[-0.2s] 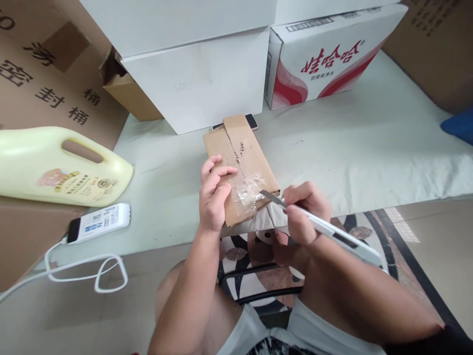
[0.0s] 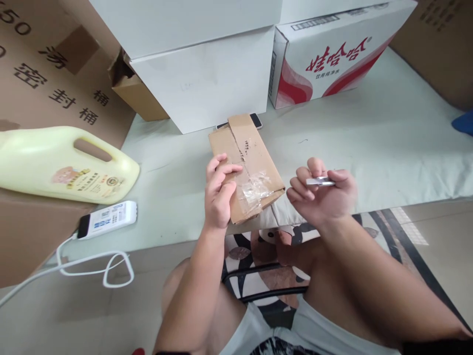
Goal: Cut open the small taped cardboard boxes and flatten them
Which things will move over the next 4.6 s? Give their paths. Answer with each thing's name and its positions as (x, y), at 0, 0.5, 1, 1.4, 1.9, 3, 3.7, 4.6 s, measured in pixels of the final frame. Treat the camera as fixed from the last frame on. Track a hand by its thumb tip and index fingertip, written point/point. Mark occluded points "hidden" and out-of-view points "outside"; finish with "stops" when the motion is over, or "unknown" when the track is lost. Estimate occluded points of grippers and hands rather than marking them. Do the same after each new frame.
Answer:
small taped cardboard box: (246, 168) (241, 170) (229, 158) (236, 154) (242, 148) (249, 149) (247, 151) (242, 153)
white utility knife: (321, 181) (310, 182) (295, 181) (299, 181) (293, 177) (304, 178) (300, 177) (300, 177)
left hand: (230, 184)/(240, 174) (224, 187)/(233, 177) (207, 181)/(203, 174) (211, 177)/(214, 173) (223, 180)/(217, 161) (220, 188)/(217, 170) (219, 184)/(217, 175) (218, 183)/(213, 178)
right hand: (324, 174)/(321, 183) (304, 174)/(305, 187) (284, 171)/(279, 187) (289, 168)/(276, 179) (279, 166)/(264, 184) (296, 159)/(279, 180) (292, 159)/(279, 180) (297, 156)/(284, 179)

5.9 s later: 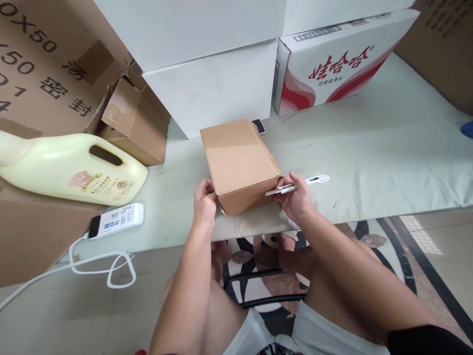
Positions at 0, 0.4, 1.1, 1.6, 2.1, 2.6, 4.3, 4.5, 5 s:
white utility knife: (298, 184) (298, 185) (297, 185) (296, 185) (296, 184) (297, 185) (298, 187) (299, 187) (307, 187)
left hand: (219, 196)/(216, 189) (219, 195)/(216, 191) (219, 196)/(216, 191) (219, 196)/(218, 190) (221, 194)/(223, 185) (224, 193)/(226, 184) unknown
right hand: (289, 168)/(280, 190) (288, 169)/(280, 190) (287, 168)/(280, 191) (287, 168)/(279, 192) (289, 167)/(278, 191) (293, 163)/(281, 190) (285, 174)/(279, 194) (286, 173)/(280, 194) (301, 166)/(286, 191)

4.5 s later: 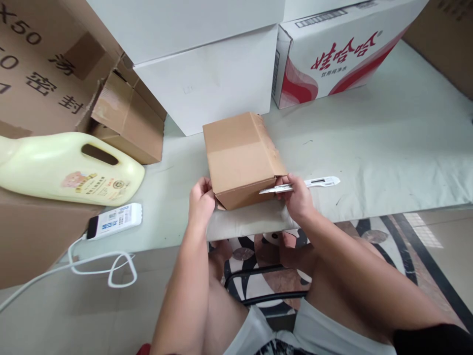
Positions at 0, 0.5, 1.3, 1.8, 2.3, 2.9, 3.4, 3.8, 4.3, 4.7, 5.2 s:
white utility knife: (300, 185) (309, 185) (304, 186) (303, 189) (303, 189) (300, 188) (312, 189) (302, 183) stops
left hand: (217, 190)/(211, 187) (191, 186)/(185, 183) (233, 190)/(226, 184) (252, 195)/(239, 178) (264, 198)/(248, 175) (271, 199)/(249, 171) (266, 199)/(249, 172) stops
right hand: (287, 170)/(280, 193) (303, 164)/(287, 190) (300, 165)/(279, 192) (298, 169)/(278, 196) (300, 168)/(279, 194) (296, 168)/(276, 194) (295, 180)/(291, 195) (286, 180)/(284, 191) stops

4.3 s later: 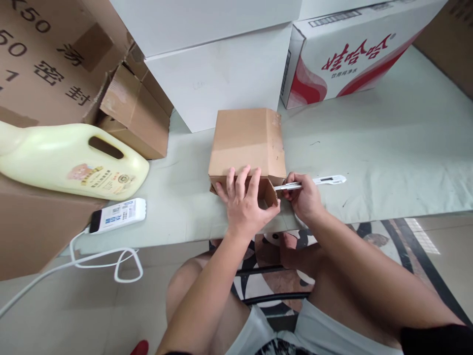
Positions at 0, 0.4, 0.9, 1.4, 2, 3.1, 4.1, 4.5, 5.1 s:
left hand: (271, 198)/(258, 170) (272, 198)/(258, 170) (272, 198)/(258, 170) (271, 197)/(258, 170) (268, 196)/(259, 170) (264, 191)/(259, 170) stops

